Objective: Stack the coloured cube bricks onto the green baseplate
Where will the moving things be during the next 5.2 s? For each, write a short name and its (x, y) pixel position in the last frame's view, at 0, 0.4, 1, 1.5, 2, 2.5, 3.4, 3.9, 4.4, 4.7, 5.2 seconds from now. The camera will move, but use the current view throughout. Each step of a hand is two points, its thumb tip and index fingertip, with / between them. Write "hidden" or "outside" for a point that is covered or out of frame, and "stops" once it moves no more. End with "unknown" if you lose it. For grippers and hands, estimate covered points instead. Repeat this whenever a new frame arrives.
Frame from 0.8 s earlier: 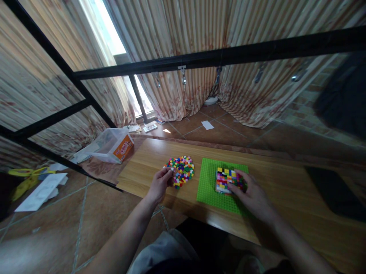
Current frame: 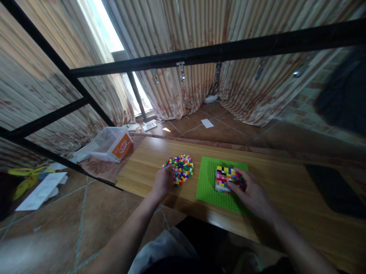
left hand: (174, 171)/(176, 170) (173, 171)/(176, 170) (175, 174)/(178, 176) (183, 178)/(182, 179) (212, 184)/(216, 184) (212, 185)/(215, 177) (213, 183)/(219, 175) (214, 183)/(219, 177) (213, 183)/(219, 173) (211, 184)/(215, 172) (173, 190)/(176, 188)
right hand: (229, 181)/(232, 169) (229, 182)/(232, 169) (229, 182)/(231, 169) (230, 182)/(232, 168) (229, 182)/(232, 168) (229, 182)/(232, 167) (229, 181)/(232, 167) (223, 181)/(233, 167) (222, 180)/(234, 167) (223, 180)/(234, 168) (232, 179)/(239, 171)

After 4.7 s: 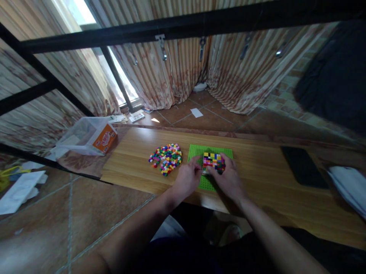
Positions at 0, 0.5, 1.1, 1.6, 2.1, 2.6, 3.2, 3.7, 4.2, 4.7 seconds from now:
left hand: (198, 170)/(202, 159) (162, 179)/(165, 177) (168, 174)/(170, 174) (199, 172)/(202, 172) (202, 171)/(205, 173) (203, 172)/(205, 174) (201, 172)/(203, 178) (205, 173)/(205, 173) (199, 168)/(203, 167) (198, 165)/(201, 161)
right hand: (209, 165)/(220, 154) (217, 164)/(224, 156) (219, 163)/(224, 156) (224, 159)/(223, 156) (223, 158)/(223, 155) (223, 159)/(223, 155) (221, 160)/(223, 156) stops

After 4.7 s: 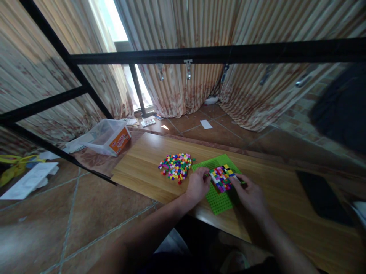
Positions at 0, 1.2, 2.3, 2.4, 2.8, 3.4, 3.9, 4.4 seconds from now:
left hand: (208, 178)/(211, 175) (203, 163)/(206, 166) (211, 168)/(214, 164) (210, 167)/(215, 164) (211, 166)/(215, 164) (212, 166)/(216, 166) stops

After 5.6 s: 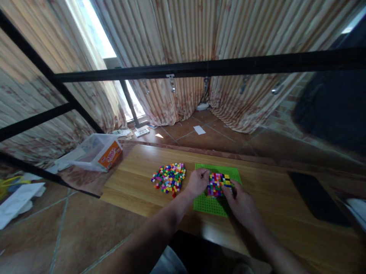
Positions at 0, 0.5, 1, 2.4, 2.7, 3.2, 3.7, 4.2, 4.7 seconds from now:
left hand: (208, 172)/(210, 181) (186, 180)/(192, 176) (154, 190)/(157, 185) (155, 182)/(158, 181) (159, 180)/(163, 181) (165, 179)/(168, 179) (199, 182)/(202, 182) (207, 177)/(210, 178) (207, 177)/(209, 178)
right hand: (224, 186)/(228, 181) (231, 192)/(232, 190) (231, 195)/(233, 193) (228, 194)/(231, 191) (228, 194)/(230, 191) (227, 192)/(229, 191) stops

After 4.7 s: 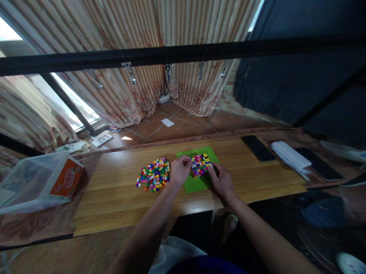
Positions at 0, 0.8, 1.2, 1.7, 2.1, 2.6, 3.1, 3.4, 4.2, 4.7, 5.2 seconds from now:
left hand: (190, 163)/(192, 162) (190, 160)/(191, 163) (186, 168)/(190, 169) (153, 195)/(159, 192) (155, 192)/(159, 191) (183, 171)/(186, 171) (191, 165)/(192, 165) (192, 165)/(193, 164) (192, 164)/(190, 163) (146, 197)/(147, 195) (151, 196)/(155, 192)

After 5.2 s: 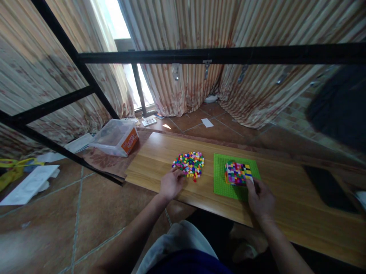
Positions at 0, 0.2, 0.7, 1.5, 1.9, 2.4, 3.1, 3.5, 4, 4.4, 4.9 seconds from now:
small red brick: (195, 180) (195, 180) (195, 180) (195, 180) (195, 180) (195, 180) (195, 180) (194, 180) (194, 179) (193, 179) (222, 172)
small white brick: hidden hidden (202, 176) (229, 168) hidden hidden hidden hidden hidden hidden hidden
left hand: (182, 178)/(185, 176) (183, 177)/(185, 177) (201, 176)/(203, 177) (227, 170)/(231, 170) (227, 171)/(229, 170) (226, 168)/(228, 169) (229, 167)/(228, 169) (219, 177)/(220, 181) (194, 183)/(194, 182) (194, 181)/(195, 181) (218, 174)/(224, 174)

